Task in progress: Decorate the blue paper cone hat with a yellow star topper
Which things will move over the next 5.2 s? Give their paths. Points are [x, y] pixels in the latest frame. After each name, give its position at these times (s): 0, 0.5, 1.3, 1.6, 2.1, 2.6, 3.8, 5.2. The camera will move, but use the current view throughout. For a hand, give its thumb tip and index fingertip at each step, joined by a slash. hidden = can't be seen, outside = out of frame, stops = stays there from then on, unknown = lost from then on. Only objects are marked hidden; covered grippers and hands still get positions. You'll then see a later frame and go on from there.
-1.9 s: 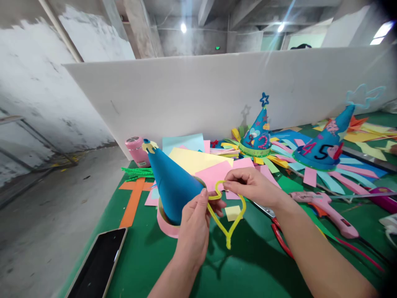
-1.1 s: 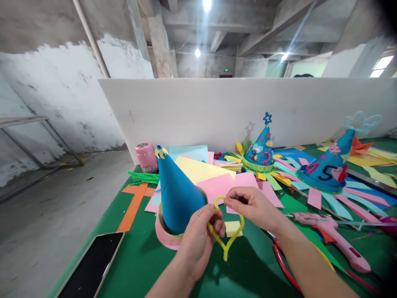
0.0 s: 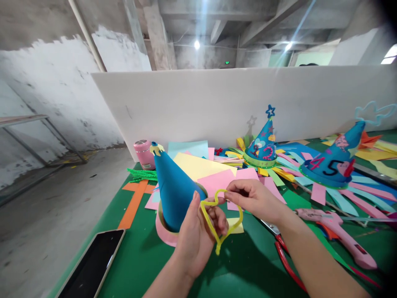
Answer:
yellow pipe cleaner: [221, 217] [231, 204] [237, 211] [239, 221] [241, 235] [217, 198] [218, 202] [229, 209]
left hand: [201, 192]/[223, 202] [220, 203]/[225, 205] [228, 209]/[237, 219] [230, 215]/[239, 224] [240, 229]/[248, 236] [216, 203]/[219, 202] [220, 202]/[219, 203] [227, 208]/[231, 209]
right hand: [226, 193]/[226, 203] [234, 181]/[241, 191] [226, 192]/[225, 196] [230, 198]/[227, 203] [229, 217]/[224, 226] [233, 193]/[230, 189] [219, 211]/[222, 224] [234, 213]/[227, 210]

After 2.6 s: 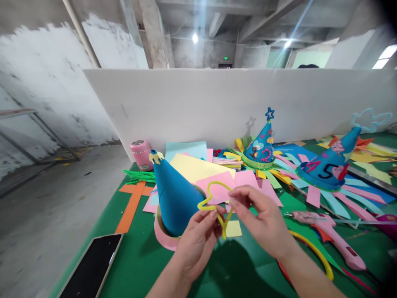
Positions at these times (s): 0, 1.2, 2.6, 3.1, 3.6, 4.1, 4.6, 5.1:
yellow pipe cleaner: [218, 206] [219, 209] [230, 217] [227, 215] [222, 214] [214, 210] [218, 208] [217, 203]
left hand: [217, 211]/[220, 210] [221, 209]/[219, 210] [228, 217]/[232, 218] [224, 213]/[223, 210] [225, 215]/[226, 216] [218, 209]/[218, 210] stops
right hand: [235, 202]/[231, 198] [219, 218]/[222, 231] [235, 221]/[228, 218] [238, 203]/[234, 193] [228, 201]/[227, 210] [223, 195]/[223, 201] [227, 193]/[226, 196] [217, 215]/[217, 226]

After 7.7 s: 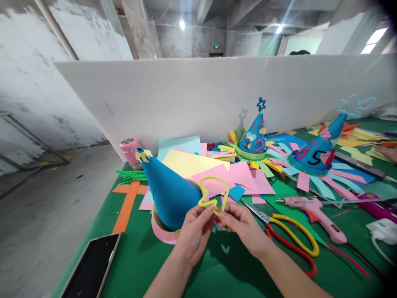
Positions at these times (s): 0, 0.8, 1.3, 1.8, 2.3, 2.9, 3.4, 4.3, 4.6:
yellow pipe cleaner: [214, 195] [220, 204] [218, 231] [216, 263] [225, 254] [226, 256] [222, 258] [222, 273] [217, 267]
left hand: [216, 206]/[220, 210] [221, 213]/[221, 214] [206, 209]/[216, 220] [213, 226]/[217, 245] [211, 223]/[216, 229] [213, 230]/[214, 234] [215, 229]/[219, 247] [216, 231]/[215, 252] [214, 231]/[213, 251]
right hand: [220, 213]/[219, 221] [233, 197]/[227, 198] [224, 211]/[222, 216] [220, 231]/[220, 247] [222, 231]/[229, 241] [225, 230]/[232, 240] [223, 231]/[228, 243] [221, 240]/[216, 231] [219, 240]/[214, 227]

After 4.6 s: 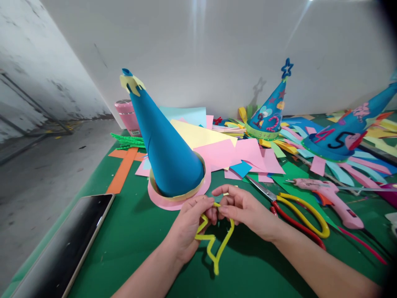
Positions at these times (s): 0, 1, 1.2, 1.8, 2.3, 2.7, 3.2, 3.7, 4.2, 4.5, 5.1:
yellow pipe cleaner: [215, 234] [218, 234] [216, 224] [212, 212] [212, 215] [214, 217] [216, 222] [214, 213] [209, 212] [210, 211] [212, 213]
left hand: [215, 199]/[211, 219] [222, 209]/[219, 224] [214, 194]/[215, 210] [212, 191]/[214, 200] [213, 193]/[214, 199] [216, 196]/[215, 204] [222, 203]/[217, 216] [209, 189]/[218, 199] [212, 193]/[212, 203] [213, 195]/[213, 204] [217, 198]/[216, 208]
right hand: [219, 208]/[214, 196] [221, 207]/[217, 190] [223, 198]/[221, 187] [222, 195]/[219, 197] [222, 201]/[217, 202] [224, 197]/[220, 190] [223, 199]/[220, 190] [226, 192]/[225, 186] [219, 199]/[215, 198] [221, 195]/[223, 197] [220, 197]/[222, 200]

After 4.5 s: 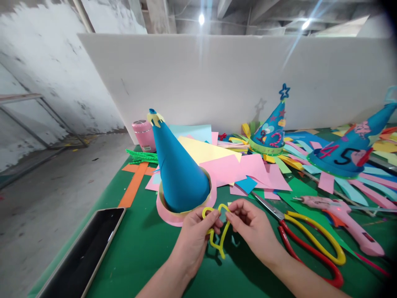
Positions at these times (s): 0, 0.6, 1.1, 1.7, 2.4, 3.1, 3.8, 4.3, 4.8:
yellow pipe cleaner: [217, 228] [219, 230] [220, 232] [220, 232] [217, 232] [218, 220] [219, 207] [218, 219] [215, 218]
left hand: [220, 211]/[220, 220] [223, 215]/[223, 225] [224, 215]/[222, 226] [223, 214]/[220, 226] [220, 212]/[217, 224] [207, 200]/[219, 208] [232, 221]/[233, 232] [231, 223]/[230, 237] [229, 224]/[225, 238]
right hand: [227, 211]/[229, 214] [227, 213]/[229, 217] [228, 213]/[228, 219] [226, 213]/[228, 217] [232, 206]/[228, 215] [233, 203]/[234, 213] [238, 199]/[234, 208] [238, 206]/[235, 222] [235, 206]/[232, 221]

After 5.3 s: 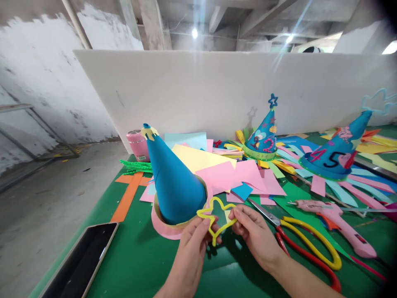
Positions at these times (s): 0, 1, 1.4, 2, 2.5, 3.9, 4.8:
yellow pipe cleaner: [216, 219] [207, 235] [210, 222] [203, 221] [205, 222] [210, 223] [214, 232]
left hand: [211, 217]/[218, 218] [215, 220]/[213, 228] [224, 228]/[222, 240] [220, 228]/[215, 240] [220, 233]/[216, 243] [224, 230]/[219, 240] [226, 232]/[225, 243]
right hand: [235, 209]/[232, 220] [222, 223]/[223, 234] [225, 221]/[226, 231] [232, 219]/[230, 209] [228, 229]/[219, 226] [228, 231]/[220, 229] [229, 233]/[222, 234]

